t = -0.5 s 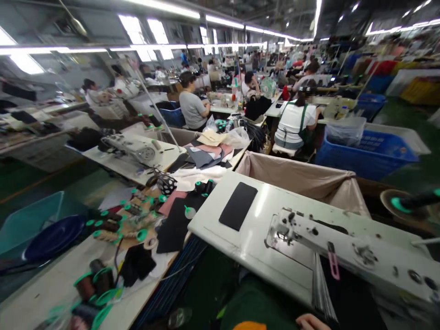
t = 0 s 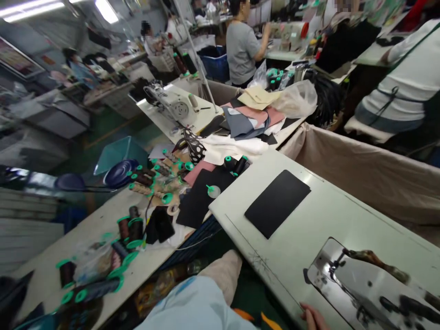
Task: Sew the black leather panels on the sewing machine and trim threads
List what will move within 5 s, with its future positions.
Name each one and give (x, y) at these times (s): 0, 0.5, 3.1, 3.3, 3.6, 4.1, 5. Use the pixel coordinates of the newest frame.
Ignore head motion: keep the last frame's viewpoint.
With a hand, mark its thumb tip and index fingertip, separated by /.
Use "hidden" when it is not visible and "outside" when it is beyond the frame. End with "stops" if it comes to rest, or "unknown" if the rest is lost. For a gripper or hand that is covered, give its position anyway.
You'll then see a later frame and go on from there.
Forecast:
black leather panel: hidden hidden hidden hidden outside outside (286, 295)

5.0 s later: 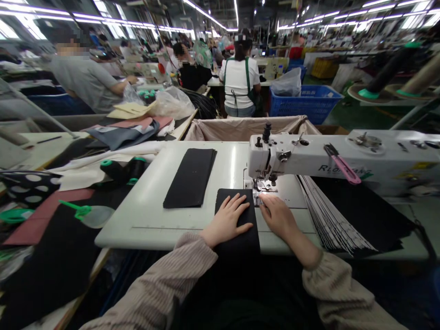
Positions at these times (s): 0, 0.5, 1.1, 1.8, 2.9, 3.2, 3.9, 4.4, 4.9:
black leather panel: (237, 234) (242, 229) (242, 228) (242, 228) (241, 220) (241, 210) (241, 191) (240, 180) (238, 170)
left hand: (252, 225)/(251, 205) (256, 216)/(256, 195) (256, 216)/(256, 195) (256, 214)/(256, 193) (253, 208)/(256, 196) (252, 207)/(256, 196) (250, 203)/(256, 194) (247, 202)/(255, 195) (247, 200)/(254, 194)

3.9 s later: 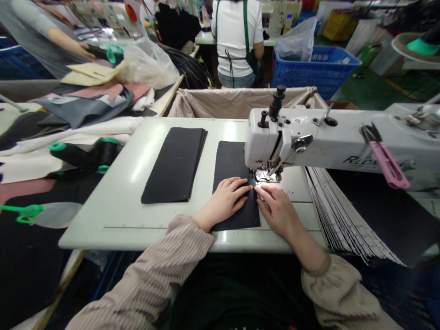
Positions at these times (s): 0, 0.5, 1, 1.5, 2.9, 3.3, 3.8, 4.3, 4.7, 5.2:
black leather panel: (236, 183) (234, 169) (232, 158) (231, 149) (232, 150) (221, 199) (218, 250) (237, 245) (242, 249) (239, 246)
pink thread snips: (385, 157) (385, 157) (385, 157) (385, 157) (385, 157) (383, 157) (396, 195) (322, 266) (301, 262) (310, 264)
left hand: (247, 199)/(254, 188) (244, 196)/(253, 188) (243, 195)/(252, 186) (245, 192)/(250, 177) (246, 192)/(249, 174) (254, 214)/(239, 186) (209, 277)/(235, 250) (291, 264)/(289, 248) (288, 258)/(286, 257) (258, 287)/(256, 270)
right hand: (260, 202)/(255, 188) (260, 202)/(255, 188) (260, 202)/(255, 188) (260, 202)/(256, 188) (277, 196)/(270, 188) (413, 177)/(350, 169) (394, 186)/(359, 185) (323, 273)/(317, 266) (300, 265)/(303, 270) (299, 262)/(301, 253)

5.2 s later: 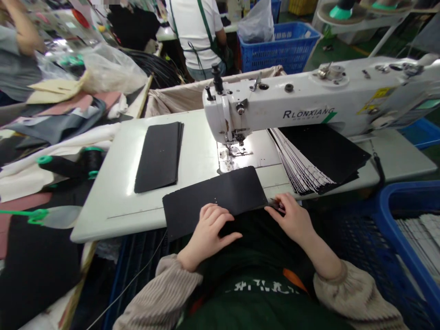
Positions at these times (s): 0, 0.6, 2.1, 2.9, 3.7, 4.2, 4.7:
black leather panel: (215, 201) (205, 225) (104, 174) (109, 173) stops
black leather panel: hidden hidden (318, 149) (246, 197) (217, 193) (219, 196) (220, 196)
pink thread snips: (276, 206) (277, 181) (328, 187) (217, 251) (238, 172) stops
left hand: (238, 230)/(235, 219) (150, 217)/(154, 210) (130, 192)/(130, 183) (222, 196)/(227, 178) (225, 177)/(226, 160) (227, 175)/(228, 158) (227, 174)/(228, 157)
right hand: (269, 207)/(272, 202) (263, 184)/(261, 183) (329, 186)/(322, 166) (222, 245)/(223, 246) (241, 171)/(231, 160) stops

